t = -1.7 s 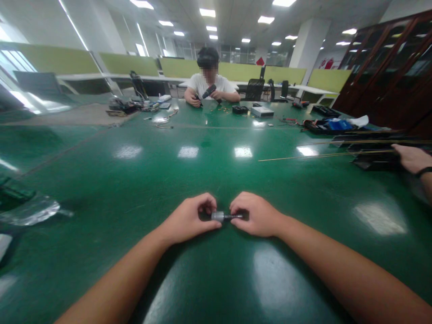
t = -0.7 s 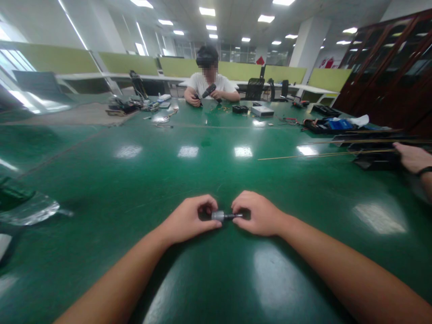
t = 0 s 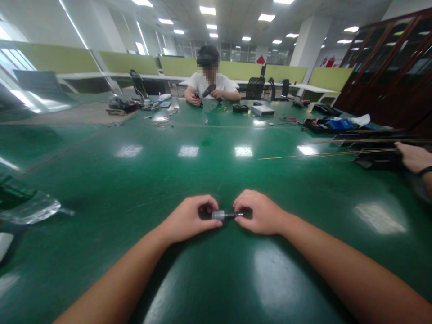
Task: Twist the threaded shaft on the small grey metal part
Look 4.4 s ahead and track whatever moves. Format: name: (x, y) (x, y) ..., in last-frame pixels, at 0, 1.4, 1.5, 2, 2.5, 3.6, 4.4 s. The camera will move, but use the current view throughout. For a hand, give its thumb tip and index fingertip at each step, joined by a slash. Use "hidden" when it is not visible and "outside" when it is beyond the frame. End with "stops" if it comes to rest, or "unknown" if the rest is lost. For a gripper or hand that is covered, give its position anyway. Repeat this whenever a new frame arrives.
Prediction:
right hand: (239, 220)/(237, 217) (241, 218)/(240, 216) (242, 218)/(239, 216) (244, 218)/(241, 215) (245, 217)/(242, 215) stops

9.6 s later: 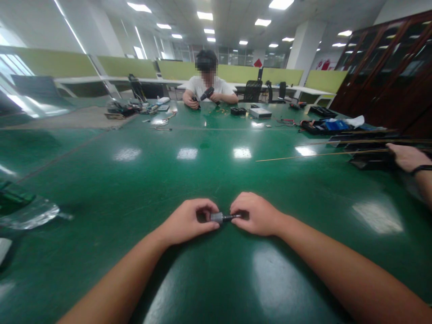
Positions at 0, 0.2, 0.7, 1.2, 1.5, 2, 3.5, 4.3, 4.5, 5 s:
right hand: (234, 222)/(233, 220) (235, 222)/(233, 220) (236, 222)/(234, 219) (236, 221)/(234, 219) (237, 222)/(234, 219) (237, 221)/(234, 219) (240, 222)/(238, 220) (243, 220)/(240, 218) stops

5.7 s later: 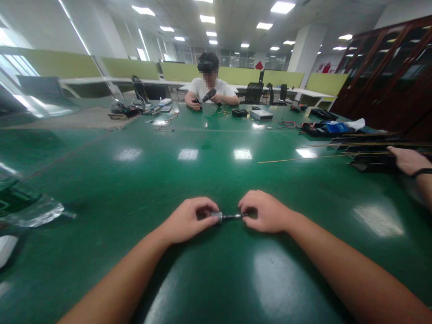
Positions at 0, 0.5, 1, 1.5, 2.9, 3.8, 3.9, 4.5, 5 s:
left hand: (219, 219)/(219, 216) (215, 225)/(217, 217) (215, 226)/(212, 220) (216, 226)/(215, 219) (219, 228)/(223, 217) stops
right hand: (246, 220)/(243, 218) (248, 219)/(244, 217) (251, 217)/(248, 216) (244, 217)/(242, 215) (231, 223)/(231, 219) stops

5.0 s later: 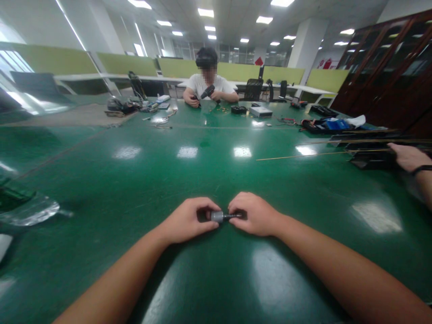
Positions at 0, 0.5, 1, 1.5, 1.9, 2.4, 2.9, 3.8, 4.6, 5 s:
left hand: (217, 225)/(221, 215) (216, 226)/(215, 215) (220, 219)/(211, 221) stops

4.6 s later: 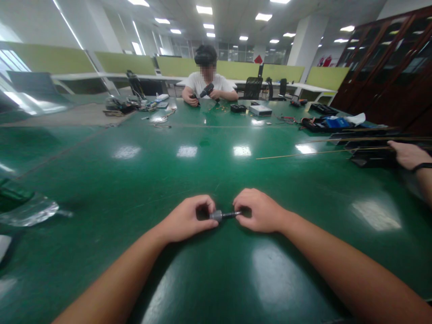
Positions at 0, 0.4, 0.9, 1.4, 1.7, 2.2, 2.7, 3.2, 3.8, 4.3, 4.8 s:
right hand: (240, 218)/(237, 216) (240, 217)/(238, 215) (240, 216)/(238, 214) (241, 216)/(239, 214) (241, 215)/(239, 213) (242, 214)/(240, 212) (244, 214)/(241, 211) (248, 208)/(247, 207) (228, 221)/(228, 217) stops

